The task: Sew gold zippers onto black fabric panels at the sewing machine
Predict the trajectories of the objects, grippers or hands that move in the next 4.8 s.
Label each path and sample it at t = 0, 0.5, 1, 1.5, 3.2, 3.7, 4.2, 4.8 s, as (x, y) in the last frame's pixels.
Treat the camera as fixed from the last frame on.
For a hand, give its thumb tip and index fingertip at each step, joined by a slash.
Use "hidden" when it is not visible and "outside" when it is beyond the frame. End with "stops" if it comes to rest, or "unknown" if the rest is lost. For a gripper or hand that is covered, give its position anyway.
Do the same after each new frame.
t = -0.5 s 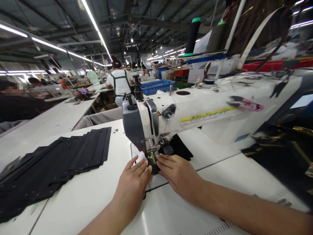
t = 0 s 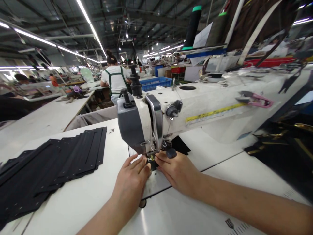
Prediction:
black fabric panel with gold zipper and slotted trim: (177, 146) (176, 145) (175, 146) (169, 147) (198, 176) (187, 181) (186, 181) (184, 178)
left hand: (151, 169)/(153, 168) (150, 168)/(151, 168) (148, 166)/(150, 168) (150, 173)/(154, 174) (183, 205)/(191, 198) (148, 172)/(153, 169) (150, 173)/(154, 168) (149, 169)/(153, 166)
right hand: (159, 165)/(154, 163) (159, 165)/(154, 165) (159, 163)/(155, 165) (181, 154)/(174, 152) unknown

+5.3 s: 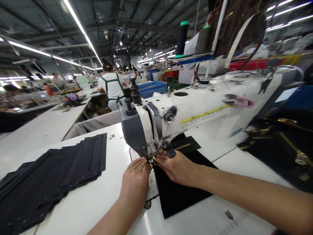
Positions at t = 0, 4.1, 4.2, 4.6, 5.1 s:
right hand: (161, 164)/(155, 166) outside outside unknown

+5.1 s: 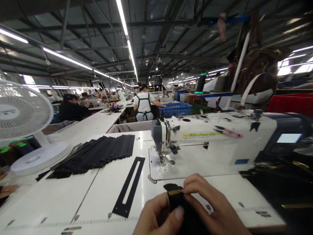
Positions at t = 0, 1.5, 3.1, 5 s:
black fabric panel with gold zipper: (186, 212) (193, 198) (185, 190) (193, 178)
black slotted trim strip: (131, 185) (131, 185) hidden (162, 177)
left hand: (184, 213)/(188, 208) (182, 220)/(169, 172) unknown
right hand: (187, 194)/(185, 200) (185, 159)/(189, 161) (173, 178)/(164, 167) (171, 183)/(169, 163)

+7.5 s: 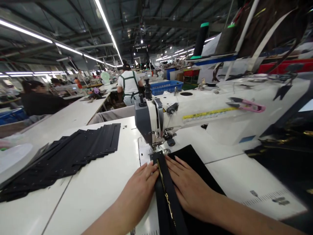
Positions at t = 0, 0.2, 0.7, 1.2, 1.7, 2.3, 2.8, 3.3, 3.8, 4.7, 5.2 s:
black fabric panel with gold zipper: (188, 183) (187, 180) (184, 172) (183, 167) (189, 174) (189, 177) (188, 166) (189, 172) (185, 163) (180, 149) (179, 151)
black slotted trim strip: (166, 195) (166, 192) (166, 182) (165, 177) (168, 183) (168, 187) (165, 177) (165, 174) (164, 167) (159, 157) (161, 159)
left hand: (153, 181)/(163, 171) (154, 177)/(163, 170) (154, 166)/(162, 160) (158, 164)/(161, 160) (158, 165)/(163, 161) (157, 165)/(162, 162) (151, 163)/(161, 158) (156, 176)/(163, 171) (156, 165)/(162, 163) (148, 166)/(158, 159) (152, 165)/(160, 160)
right hand: (171, 182)/(156, 166) (172, 183)/(156, 166) (168, 169)/(156, 156) (169, 170)/(158, 157) (170, 169)/(159, 157) (169, 168)/(157, 155) (174, 201)/(162, 186) (181, 214)/(169, 209) (175, 196)/(166, 192) (165, 163)/(161, 161) (163, 153)/(161, 153)

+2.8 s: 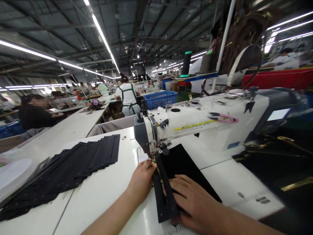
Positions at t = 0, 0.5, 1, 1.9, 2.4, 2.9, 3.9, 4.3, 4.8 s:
black fabric panel with gold zipper: (183, 173) (184, 178) (180, 170) (175, 157) (175, 159) (176, 158) (176, 155) (175, 151) (173, 150)
black slotted trim strip: (163, 184) (162, 181) (162, 175) (157, 166) (159, 168) (160, 167) (159, 160) (157, 157) (156, 157)
left hand: (151, 172)/(159, 167) (155, 184)/(161, 179) (154, 173)/(160, 171) (148, 174)/(156, 168) (151, 174)/(158, 169) (152, 174)/(159, 169) (156, 169)/(160, 167) (153, 168)/(158, 165) (153, 166)/(156, 165)
right hand: (171, 206)/(160, 192) (178, 217)/(168, 214) (172, 201)/(165, 199) (163, 172)/(159, 169) (161, 162)/(159, 162) (163, 158)/(161, 159) (165, 176)/(158, 176) (163, 171)/(160, 170) (163, 168)/(161, 168)

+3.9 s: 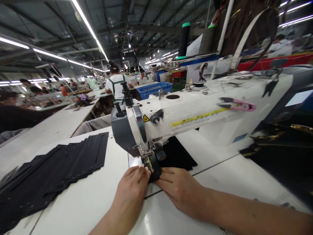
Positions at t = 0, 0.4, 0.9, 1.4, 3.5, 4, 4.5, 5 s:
black fabric panel with gold zipper: (174, 157) (172, 153) (170, 151) (172, 152) (172, 176) (187, 190) (186, 193) (178, 189)
black slotted trim strip: (153, 164) (151, 161) (149, 161) (149, 163) (160, 154) (173, 163) (166, 162) (174, 157)
left hand: (149, 179)/(155, 174) (145, 177)/(151, 172) (145, 173)/(149, 171) (144, 173)/(149, 171) (131, 175)/(138, 186) (197, 219)/(200, 193) (144, 180)/(147, 171) (141, 170)/(145, 170)
right hand: (161, 186)/(153, 187) (159, 179)/(155, 178) (158, 177)/(155, 175) (155, 166)/(150, 167) unknown

